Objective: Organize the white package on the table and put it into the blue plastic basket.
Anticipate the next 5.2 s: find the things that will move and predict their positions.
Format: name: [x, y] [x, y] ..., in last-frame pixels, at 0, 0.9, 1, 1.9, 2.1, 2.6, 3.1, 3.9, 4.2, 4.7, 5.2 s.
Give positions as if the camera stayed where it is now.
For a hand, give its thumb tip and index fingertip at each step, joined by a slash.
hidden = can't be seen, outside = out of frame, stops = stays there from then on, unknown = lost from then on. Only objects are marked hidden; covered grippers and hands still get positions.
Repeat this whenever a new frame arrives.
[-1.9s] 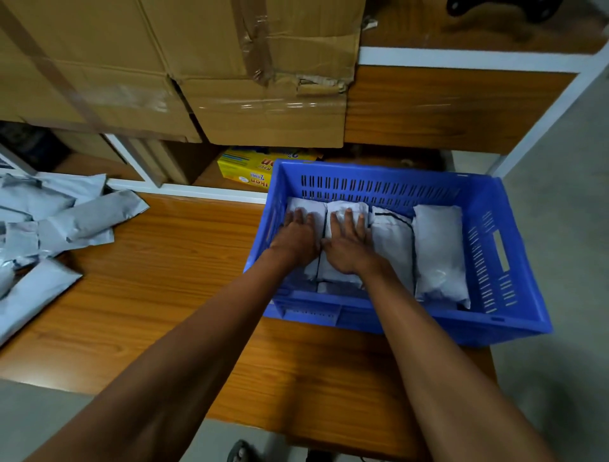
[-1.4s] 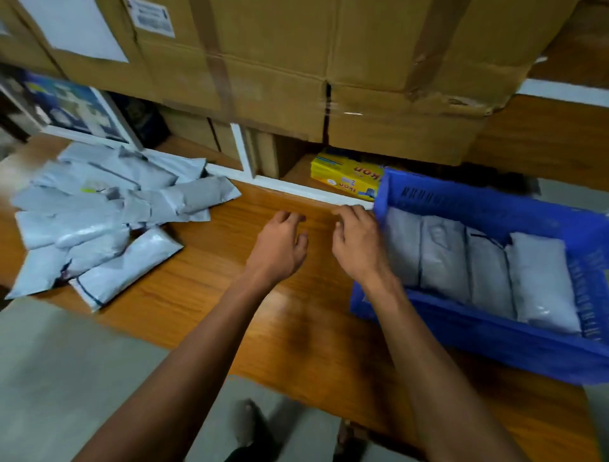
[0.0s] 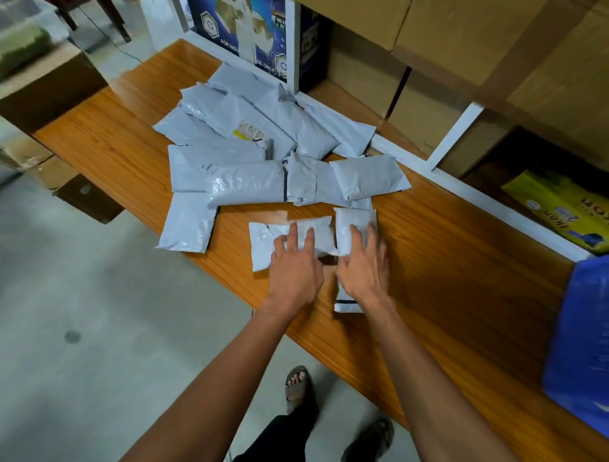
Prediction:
white plastic mailer package: [290, 241] [316, 280] [330, 297] outside outside outside outside outside stops
white mailer with black stripe: [356, 257] [375, 303] [387, 318] outside outside outside outside hidden hidden hidden hidden
flat white mailer package: [314, 181] [314, 181] [314, 181] [314, 181] [314, 181] [314, 181] [314, 181] [314, 181] [314, 181] [318, 182] [353, 205]
small padded white mailer: [369, 176] [369, 176] [369, 176] [369, 176] [369, 176] [369, 176] [369, 176] [369, 176] [369, 176] [370, 178] [402, 215]
left hand: [316, 258]/[307, 228] [341, 290]/[339, 253] [356, 307]/[357, 270] outside outside outside outside [439, 294]/[430, 271] [362, 237]/[351, 217] [336, 202]/[325, 167] [372, 223]/[355, 188]
right hand: [341, 257]/[355, 226] [361, 300]/[372, 261] [374, 319]/[384, 277] outside outside outside outside [510, 302]/[506, 285] [411, 238]/[412, 217] [353, 178]/[353, 165] [379, 210]/[397, 184]

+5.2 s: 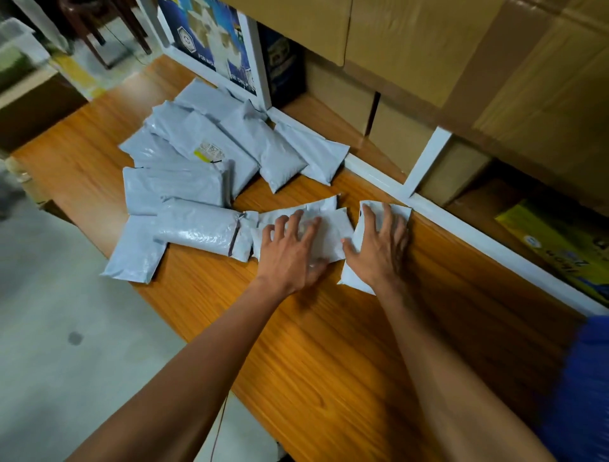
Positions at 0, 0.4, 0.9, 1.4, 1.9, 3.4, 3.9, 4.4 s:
flat white mailer package: [309, 237] [334, 283] [329, 321] [360, 435] outside outside stops
small padded white mailer: [376, 246] [391, 274] [399, 325] [452, 450] outside outside stops
crumpled white mailer with black stripe: [304, 210] [304, 210] [304, 210] [304, 210] [304, 210] [304, 210] [304, 210] [300, 234]
left hand: [329, 259]/[314, 218] [361, 282]/[340, 242] [356, 329]/[354, 292] outside/[395, 407] outside outside [260, 275]/[247, 246] [243, 265]/[240, 251]
right hand: [344, 241]/[366, 212] [361, 276]/[384, 239] [375, 330]/[394, 291] outside/[454, 419] outside outside [304, 286]/[308, 262] [270, 251]/[279, 243]

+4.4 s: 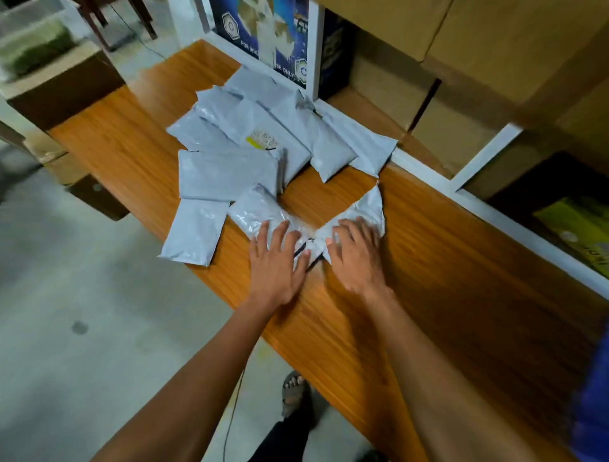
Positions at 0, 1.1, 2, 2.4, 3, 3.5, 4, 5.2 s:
glossy white mailer with black stripe: [269, 222] [292, 256] [352, 317] [595, 387] outside outside outside outside
crumpled white mailer with black stripe: [352, 223] [371, 269] [438, 326] outside outside outside outside outside
left hand: [307, 250]/[299, 237] [317, 259]/[311, 227] [377, 325]/[381, 285] outside outside outside outside [245, 200]/[226, 168]
right hand: [331, 238]/[334, 231] [348, 275]/[358, 249] [410, 325]/[426, 291] outside outside outside outside [282, 201]/[283, 176]

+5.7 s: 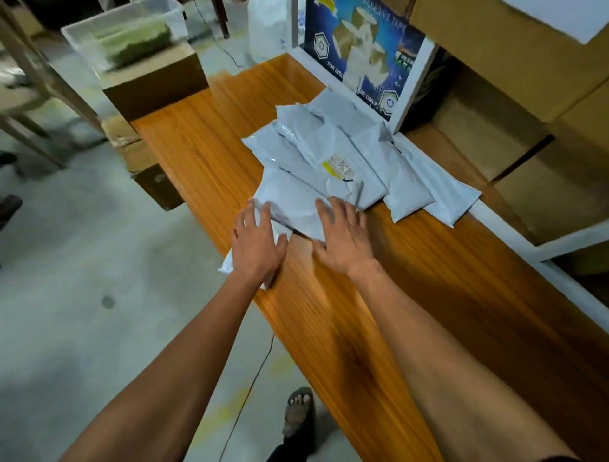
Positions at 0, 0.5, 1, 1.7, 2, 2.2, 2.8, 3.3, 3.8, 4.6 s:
thin white mailer package: [255, 250] [312, 283] [335, 315] [347, 340] [414, 408] outside outside outside outside outside
smooth white mailer package: [300, 206] [363, 261] [402, 282] [426, 345] [512, 425] outside outside outside outside outside
plain white mailer package: hidden [356, 216] [356, 216] [356, 216] [356, 216] [356, 216] [356, 216] [356, 216] [356, 216] [370, 232]
left hand: [283, 236]/[266, 205] [326, 284]/[306, 263] [355, 318]/[344, 282] [368, 343]/[373, 315] [447, 415]/[445, 377] outside/[575, 454] outside outside outside [409, 314]/[404, 283]
right hand: [318, 243]/[323, 204] [353, 304]/[389, 285] [375, 310]/[412, 290] [393, 347]/[413, 318] [469, 411]/[500, 377] outside outside outside outside [432, 317]/[433, 296]

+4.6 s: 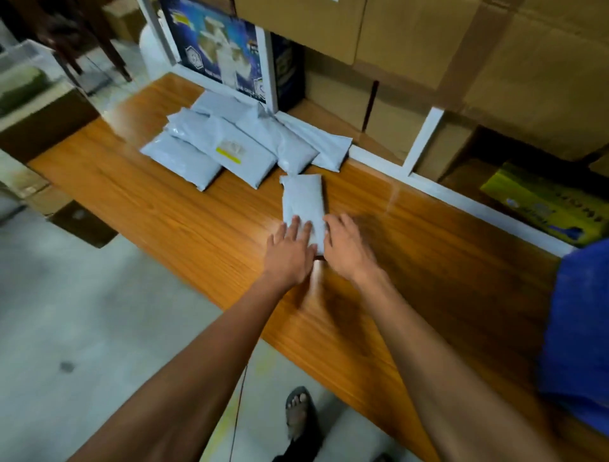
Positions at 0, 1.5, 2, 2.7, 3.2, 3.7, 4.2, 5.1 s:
plain white mailer package: [304, 211] [322, 224] [323, 223] [434, 308] outside outside outside outside
white mailer with yellow label: [235, 151] [252, 182] [262, 208] [362, 307] outside outside outside outside
left hand: [314, 244]/[307, 223] [289, 204]/[278, 187] [287, 207]/[273, 184] [393, 316]/[380, 277] outside outside outside outside
right hand: [327, 237]/[326, 222] [298, 226]/[318, 195] [299, 222]/[309, 192] [421, 311]/[426, 273] outside outside outside outside

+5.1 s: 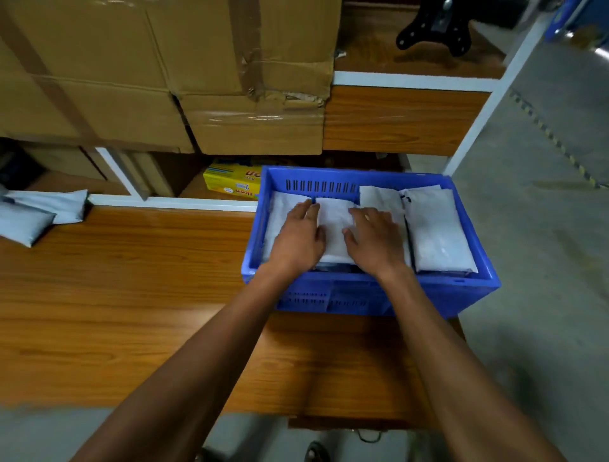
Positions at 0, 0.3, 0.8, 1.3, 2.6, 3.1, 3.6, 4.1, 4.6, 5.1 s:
plump white mailer package: [21, 222] [21, 222] [21, 222] [9, 215] [32, 262] [47, 314] [99, 295] [264, 236] [293, 230] [292, 228]
creased white mailer package: [55, 205] [55, 205] [55, 205] [53, 198] [85, 237] [106, 282] [169, 272] [325, 227] [335, 231] [336, 232]
left hand: [320, 227]/[312, 204] [154, 271]/[154, 254] outside [11, 230]/outside [38, 242]/[16, 225] [45, 301]/[37, 278] [85, 291]/[83, 260] [269, 236]/[269, 201] [315, 218]/[303, 197] [310, 221]/[300, 197]
right hand: [344, 229]/[353, 213] [191, 257]/[191, 248] [25, 293]/[31, 281] [40, 220]/[36, 204] [46, 247]/[45, 221] [68, 296]/[63, 274] [124, 287]/[126, 256] [293, 230]/[305, 201] [320, 213]/[327, 204] [320, 214]/[327, 201]

